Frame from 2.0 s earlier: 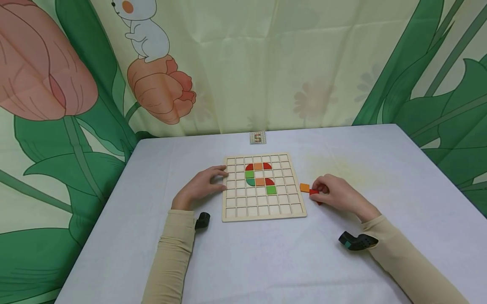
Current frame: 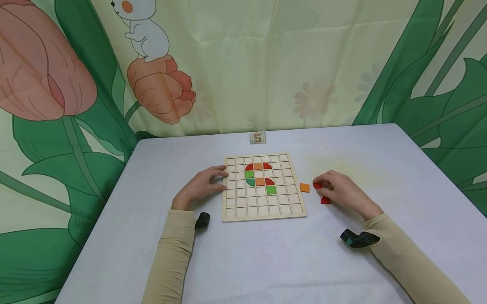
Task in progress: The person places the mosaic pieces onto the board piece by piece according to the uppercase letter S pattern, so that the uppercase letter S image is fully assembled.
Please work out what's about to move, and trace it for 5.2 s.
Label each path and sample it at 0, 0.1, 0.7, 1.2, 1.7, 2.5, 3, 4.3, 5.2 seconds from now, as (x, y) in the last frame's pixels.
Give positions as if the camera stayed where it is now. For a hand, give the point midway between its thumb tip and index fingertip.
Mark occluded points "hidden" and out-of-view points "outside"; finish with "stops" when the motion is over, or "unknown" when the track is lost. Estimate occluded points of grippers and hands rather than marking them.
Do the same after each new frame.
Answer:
red quarter-circle tile: (317, 186) (317, 184) (296, 187) (277, 191) (274, 200) stops
right hand: (319, 188) (319, 186) (298, 188) (279, 194) (276, 198) (276, 200) (275, 201) (275, 201) (314, 186)

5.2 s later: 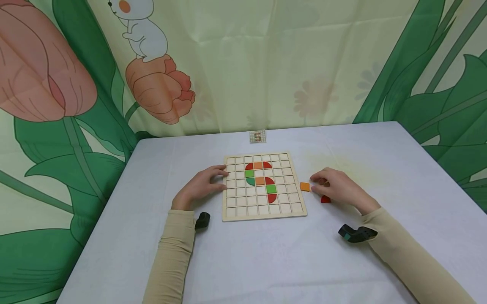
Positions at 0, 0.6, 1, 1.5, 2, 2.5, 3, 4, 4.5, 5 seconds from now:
orange square tile: (305, 187) (305, 186) (304, 186) (303, 187) (304, 183) (289, 187) (272, 196) (263, 199) stops
right hand: (314, 186) (307, 188) (306, 187) (305, 189) (305, 185) (290, 189) (273, 198) (265, 200) stops

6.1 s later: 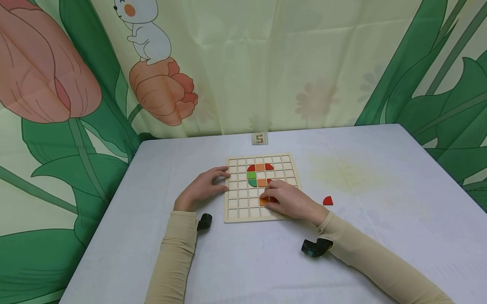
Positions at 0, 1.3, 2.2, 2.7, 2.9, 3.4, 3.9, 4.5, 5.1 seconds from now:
red quarter-circle tile: (328, 201) (328, 201) (325, 196) (323, 195) (323, 195) (322, 192) (319, 189) (278, 190) (258, 198)
right hand: (266, 204) (328, 201) (328, 198) (327, 197) (325, 196) (324, 194) (321, 190) (279, 192) (258, 201)

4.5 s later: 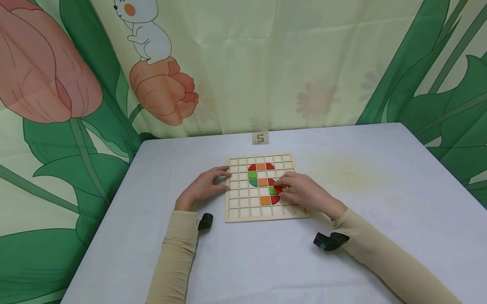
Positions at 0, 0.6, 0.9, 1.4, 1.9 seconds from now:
red quarter-circle tile: (279, 189) (258, 198) stops
right hand: (280, 192) (259, 200) stops

